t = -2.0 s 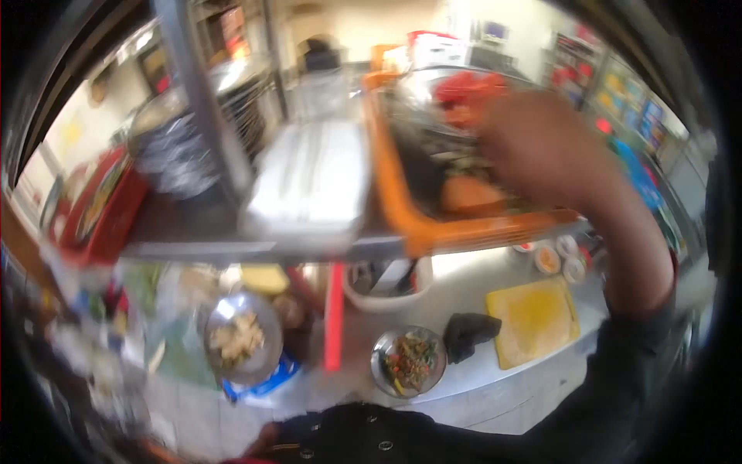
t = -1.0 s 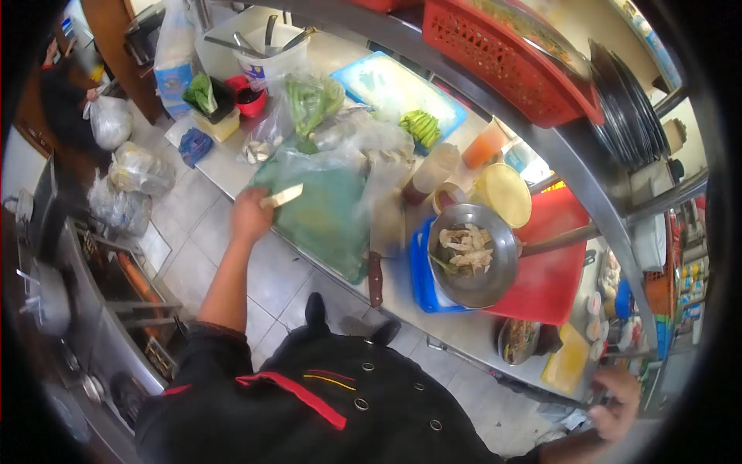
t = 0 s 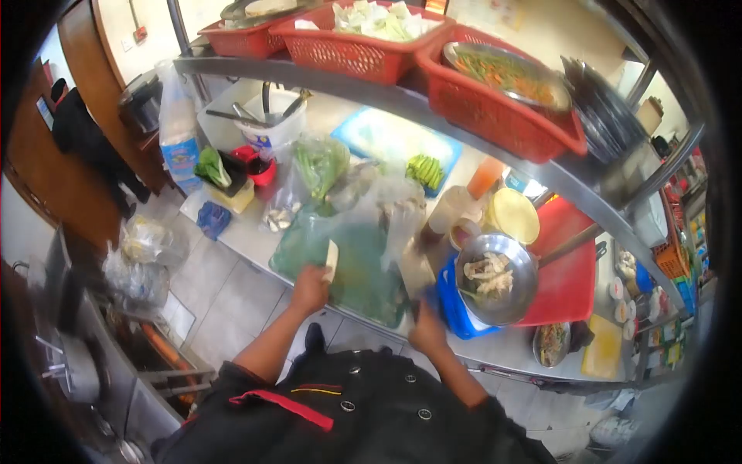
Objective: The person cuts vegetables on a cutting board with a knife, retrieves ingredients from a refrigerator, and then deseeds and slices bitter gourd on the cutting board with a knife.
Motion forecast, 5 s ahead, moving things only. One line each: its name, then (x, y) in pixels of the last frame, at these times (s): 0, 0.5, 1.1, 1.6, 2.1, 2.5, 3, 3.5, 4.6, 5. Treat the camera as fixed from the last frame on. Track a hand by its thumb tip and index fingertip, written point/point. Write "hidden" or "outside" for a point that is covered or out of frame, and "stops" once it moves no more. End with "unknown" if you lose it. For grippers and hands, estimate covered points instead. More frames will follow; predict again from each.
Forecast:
cleaver with brown handle: (416, 278) (371, 283) (350, 277) (343, 272) (339, 266) (342, 262) (335, 278) (341, 278) (336, 278) (334, 283)
left hand: (323, 279)/(325, 268) (332, 265)/(336, 255) (333, 268)/(340, 264) (334, 270)/(339, 266) (333, 268)/(331, 268) (330, 271)/(329, 269) (329, 277)/(328, 274) (328, 275)/(327, 274) (324, 285)/(323, 280) (319, 287)/(321, 280)
right hand: (416, 325)/(423, 299) (373, 325)/(385, 307) (354, 311)/(364, 306) (346, 304)/(357, 301) (343, 299)/(353, 297) (346, 293)/(356, 291) (339, 318)/(349, 314) (342, 306)/(350, 304) (332, 310)/(343, 309) (332, 317)/(342, 314)

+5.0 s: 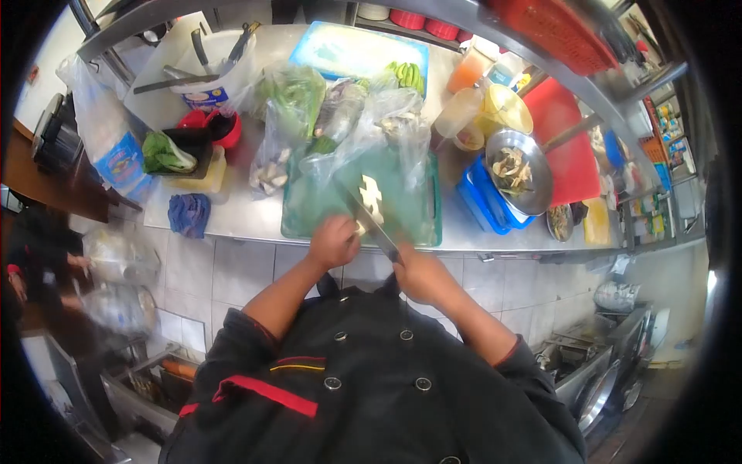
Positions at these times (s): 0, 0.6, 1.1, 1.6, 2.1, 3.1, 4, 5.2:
pale eggplant piece with dark skin: (370, 203) (368, 206) (365, 204) (354, 214) (345, 224) (398, 195) (397, 211) hidden
cleaver with brown handle: (371, 224) (402, 210) (420, 204) (422, 211) (422, 211) (422, 211) (422, 211) hidden
left hand: (354, 235)/(355, 225) (352, 234)/(352, 227) (351, 230)/(349, 225) (351, 223)/(346, 221) (344, 224)/(336, 225) (342, 186)/(334, 183) outside unknown
right hand: (398, 262)/(404, 254) (408, 251)/(411, 242) (422, 241)/(423, 225) (355, 210)/(359, 186) (359, 228)/(358, 216) (406, 174)/(395, 179) (399, 190)/(389, 195) (462, 213)/(459, 218)

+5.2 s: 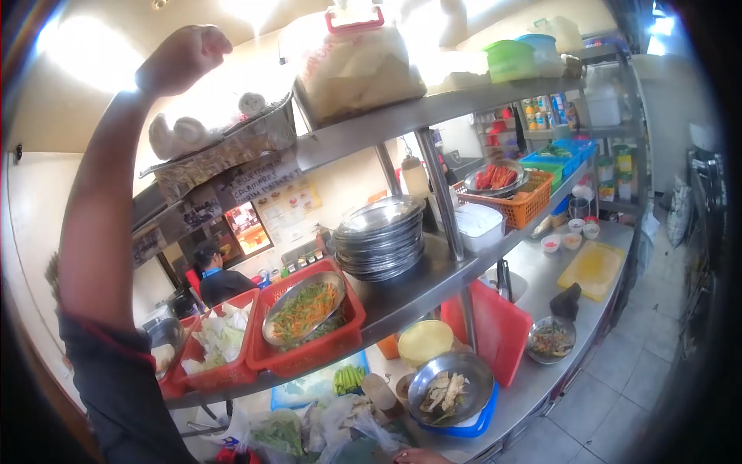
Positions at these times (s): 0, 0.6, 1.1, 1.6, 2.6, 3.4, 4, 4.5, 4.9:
pale eggplant piece with dark skin: hidden hidden hidden hidden outside hidden hidden hidden (352, 455)
small clear plastic bag: hidden hidden hidden (222, 82) (65, 250) outside (349, 462) (339, 463) (312, 458)
left hand: (217, 50)/(221, 46) (212, 64)/(214, 66) (212, 66)/(214, 65) (210, 64)/(211, 65) (68, 316)/(61, 293) outside (296, 462)/(310, 462) (288, 463)/outside (280, 463)/(280, 463)
right hand: (399, 460)/(400, 463) (402, 459)/outside (400, 454)/(401, 459) (398, 456)/(401, 462) outside outside (328, 460)/(327, 461) (339, 454)/(336, 454) (339, 444)/(334, 442)

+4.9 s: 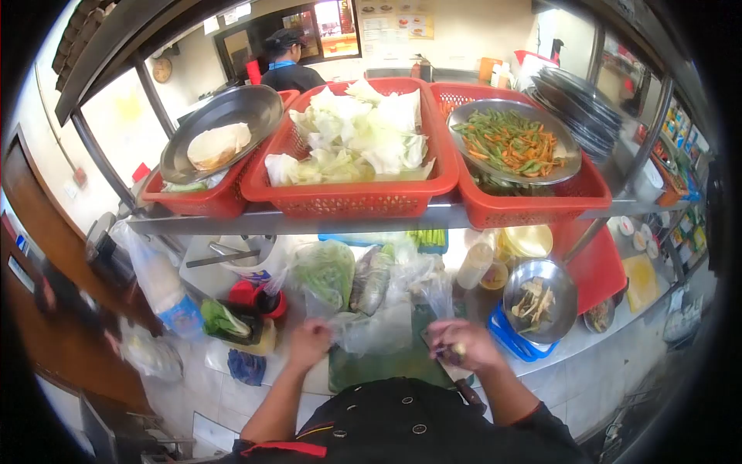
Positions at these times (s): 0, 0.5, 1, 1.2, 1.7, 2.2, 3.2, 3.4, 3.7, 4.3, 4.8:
pale eggplant piece with dark skin: (453, 351) (406, 365) (403, 369) (415, 358) (407, 346) (415, 358) (379, 353) (380, 347) (385, 341) (388, 334) (388, 343)
small clear plastic bag: (373, 331) (397, 332) (403, 331) (391, 343) (398, 330) (388, 347) (378, 318) (374, 313) (365, 314) (359, 317) (346, 326)
left hand: (331, 329)/(329, 328) (390, 365)/(378, 362) (385, 350)/(381, 351) (373, 344)/(373, 339) (365, 328)/(369, 334) (376, 351)/(370, 352) (365, 341)/(366, 342) (366, 342)/(362, 342) (374, 342)/(371, 337) (376, 333)/(377, 330) (349, 332)/(347, 331)
right hand: (446, 333)/(433, 326) (399, 350)/(396, 355) (396, 354)/(396, 359) (404, 354)/(406, 356) (403, 339)/(409, 342) (407, 342)/(406, 344) (369, 340)/(368, 346) (372, 330)/(370, 335) (377, 321)/(374, 328) (378, 314)/(369, 312) (384, 332)/(381, 320)

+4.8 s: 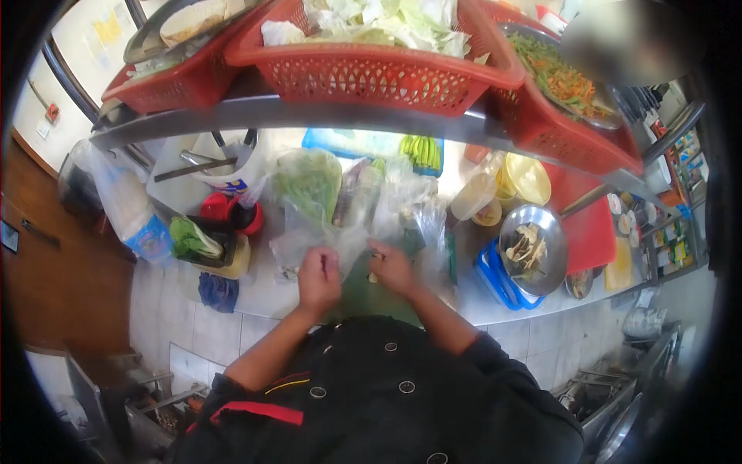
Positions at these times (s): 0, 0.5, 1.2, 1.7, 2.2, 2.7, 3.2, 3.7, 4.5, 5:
pale eggplant piece with dark skin: (374, 269) (357, 289) (361, 291) (364, 293) (391, 302) (401, 297) (414, 292) (398, 263) hidden hidden
small clear plastic bag: (330, 246) (322, 262) (318, 278) (368, 284) (385, 292) (393, 282) (407, 271) (414, 226) (433, 193) (422, 197)
clear bag of pale vegetable chunks: (289, 262) (289, 262) (289, 262) (289, 262) (289, 262) (289, 262) (304, 241) (351, 249) (359, 222) (394, 220)
left hand: (335, 254)/(333, 253) (331, 282)/(329, 281) (329, 275)/(329, 274) (370, 250)/(369, 246) (376, 274)/(375, 266) (380, 259)/(381, 253) (310, 221)/(304, 218) (371, 222)/(367, 206) (380, 176)/(374, 180) (402, 249)/(396, 228)
right hand: (372, 256)/(368, 242) (345, 274)/(335, 279) (335, 276)/(324, 278) (377, 246)/(369, 259) (393, 280)/(397, 279) (404, 275)/(400, 265) (415, 262)/(418, 247) (452, 175)/(448, 178) (453, 126)/(456, 117) (435, 191)/(438, 176)

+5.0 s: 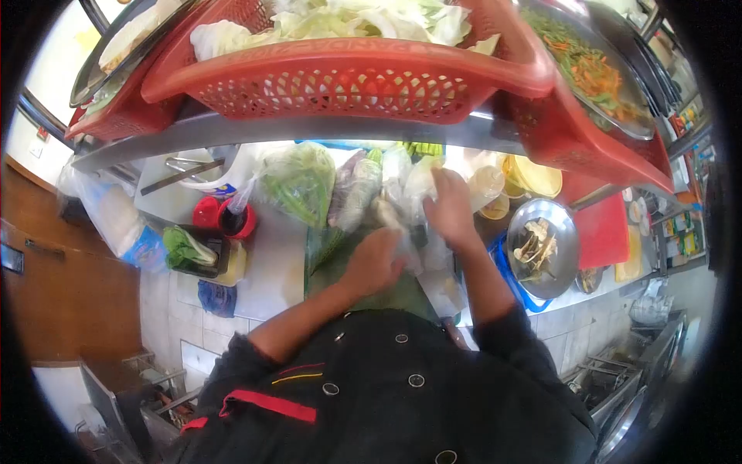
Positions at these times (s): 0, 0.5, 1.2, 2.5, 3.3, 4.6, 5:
green bitter gourd: (352, 203) (355, 203) (314, 260) (274, 250) (274, 250) hidden hidden
crumpled clear plastic wrapper: (357, 191) (357, 191) (353, 228) (418, 346) (590, 347) (550, 352) (592, 326)
left hand: (401, 253)/(394, 230) (343, 240)/(329, 219) (251, 294)/(265, 277) (389, 336)/(406, 325) (537, 346)/(535, 339) unknown
right hand: (436, 189)/(439, 172) (423, 289)/(425, 279) (391, 267)/(392, 260) (457, 392)/(455, 365) (593, 346)/(593, 337) (554, 343)/(551, 345) (597, 328)/(593, 328)

